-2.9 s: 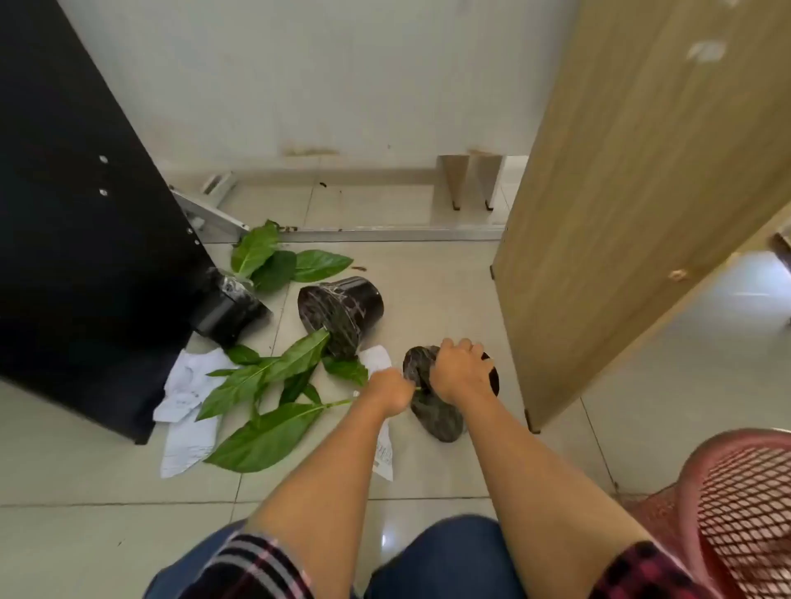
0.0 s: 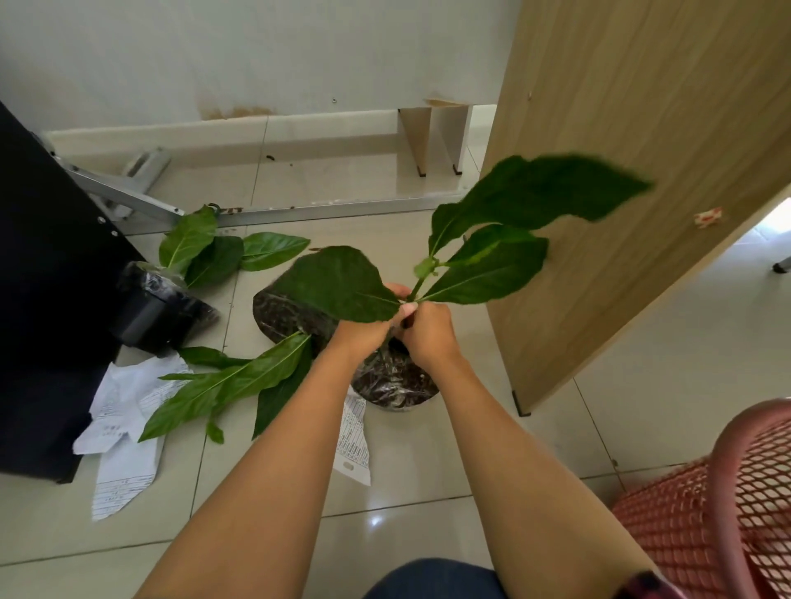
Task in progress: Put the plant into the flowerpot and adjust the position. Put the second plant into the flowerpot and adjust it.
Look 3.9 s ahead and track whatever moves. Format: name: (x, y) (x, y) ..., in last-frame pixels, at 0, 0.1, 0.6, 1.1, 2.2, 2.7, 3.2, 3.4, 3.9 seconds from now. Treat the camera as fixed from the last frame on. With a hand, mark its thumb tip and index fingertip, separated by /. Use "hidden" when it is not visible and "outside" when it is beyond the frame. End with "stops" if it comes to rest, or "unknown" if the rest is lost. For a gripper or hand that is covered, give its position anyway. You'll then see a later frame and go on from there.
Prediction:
black plastic-wrapped flowerpot: (395, 371) (395, 371) (395, 371) (395, 371) (384, 309) (397, 261) stops
tall plant with large dark leaves: (426, 269) (423, 269) (401, 269) (398, 275) (426, 219) (414, 173) (406, 169) stops
black plastic-wrapped flowerpot: (287, 316) (287, 316) (287, 316) (287, 316) (287, 316) (287, 316) (287, 316) (306, 307) (296, 308)
small plant with narrow bright leaves: (237, 383) (237, 383) (237, 383) (237, 383) (237, 383) (237, 383) (237, 383) (237, 383) (197, 350)
left hand: (409, 304)/(409, 290) (411, 303)/(411, 290) (406, 322)/(409, 316) (415, 326)/(418, 324) (373, 323)/(344, 314) (389, 274)/(368, 268) (353, 239)/(348, 239) (275, 243)/(268, 246) (262, 305)/(271, 325)
right hand: (400, 324)/(397, 312) (404, 330)/(399, 314) (403, 342)/(402, 327) (400, 342)/(403, 333) (428, 312)/(422, 302) (432, 260)/(427, 246) (412, 264)/(424, 264) (316, 273)/(329, 257) (303, 283)/(315, 262)

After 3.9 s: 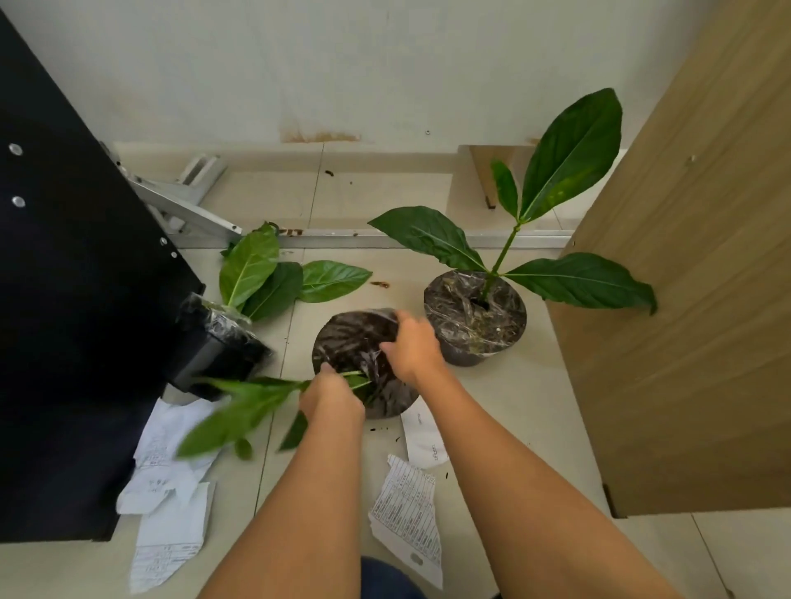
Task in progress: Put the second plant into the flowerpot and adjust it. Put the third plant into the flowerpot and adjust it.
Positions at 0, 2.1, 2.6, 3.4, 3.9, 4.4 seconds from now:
black plastic-wrapped flowerpot: (363, 358) (366, 349) (369, 344) (367, 310) (357, 312) (357, 312)
small plant with narrow bright leaves: (260, 405) (348, 301) (339, 282) (336, 261) (335, 252) (335, 252)
black plastic-wrapped flowerpot: (216, 351) (216, 351) (216, 351) (216, 351) (216, 351) (221, 328)
plant with broad green leaves: (272, 277) (272, 277) (272, 277) (272, 277) (272, 277) (255, 265)
left hand: (333, 359)/(337, 378) (351, 327)/(345, 340) (349, 331)/(347, 332) (353, 312)/(350, 319) (250, 303)/(165, 323) (180, 339)/(189, 336)
right hand: (382, 340)/(393, 313) (351, 338)/(360, 327) (395, 332)/(416, 321) (393, 314)/(400, 319) (348, 352)/(339, 353) (240, 325)/(259, 332)

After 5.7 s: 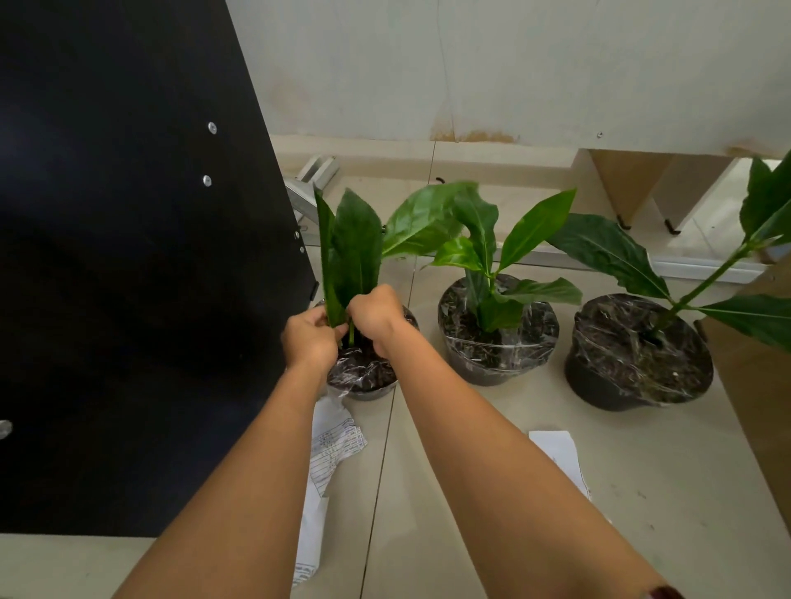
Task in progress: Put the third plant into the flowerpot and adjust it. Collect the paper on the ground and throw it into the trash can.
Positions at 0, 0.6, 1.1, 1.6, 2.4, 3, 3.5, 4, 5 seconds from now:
black plastic-wrapped flowerpot: (365, 356) (365, 356) (365, 356) (365, 356) (376, 344) (364, 323) stops
plant with broad green leaves: (356, 253) (348, 253) (366, 288) (362, 273) (366, 271) (351, 253) stops
bunch of white paper scraps: (326, 463) (326, 463) (326, 463) (326, 463) (326, 463) (326, 463) (326, 463) (309, 492) (491, 543)
left hand: (345, 326)/(346, 305) (346, 292)/(327, 271) (346, 305)/(353, 301) (340, 321)/(349, 319) (357, 317)/(338, 311) (357, 334)/(320, 316) (313, 384)/(281, 390) (331, 469)/(274, 484) (423, 463)/(430, 462)
right hand: (357, 312)/(348, 311) (358, 305)/(358, 294) (366, 324)/(365, 326) (350, 322)/(353, 326) (378, 362)/(417, 347) (400, 329)/(408, 313) (408, 356)/(419, 354) (359, 467)/(359, 429) (417, 498)/(434, 420)

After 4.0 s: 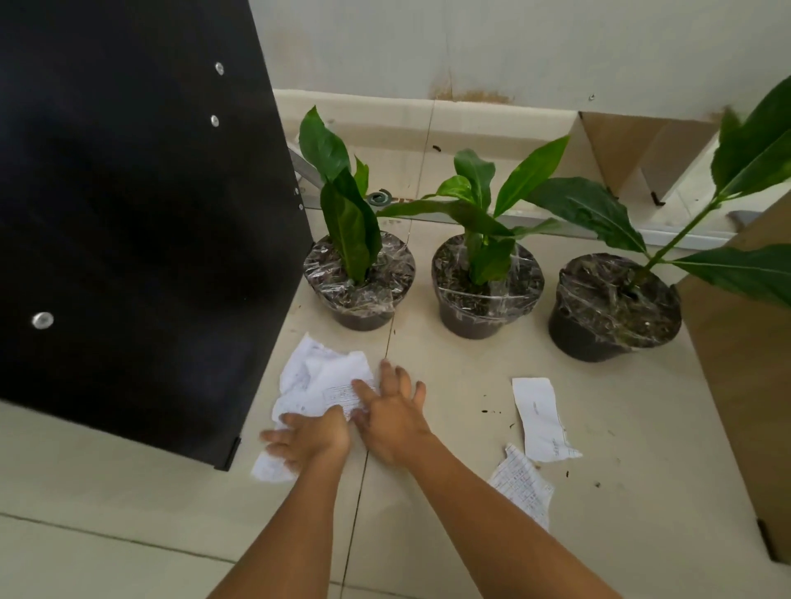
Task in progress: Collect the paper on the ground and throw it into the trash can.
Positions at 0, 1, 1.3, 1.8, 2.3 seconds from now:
bunch of white paper scraps: (315, 398) (448, 423) (464, 412) (505, 405) outside
left hand: (330, 408)/(276, 421) (415, 402)/(422, 401) (471, 458)/(421, 381) (481, 432)/(470, 359) outside
right hand: (356, 406)/(356, 374) (409, 434)/(426, 368) (463, 403)/(457, 378) (489, 411)/(476, 394) outside

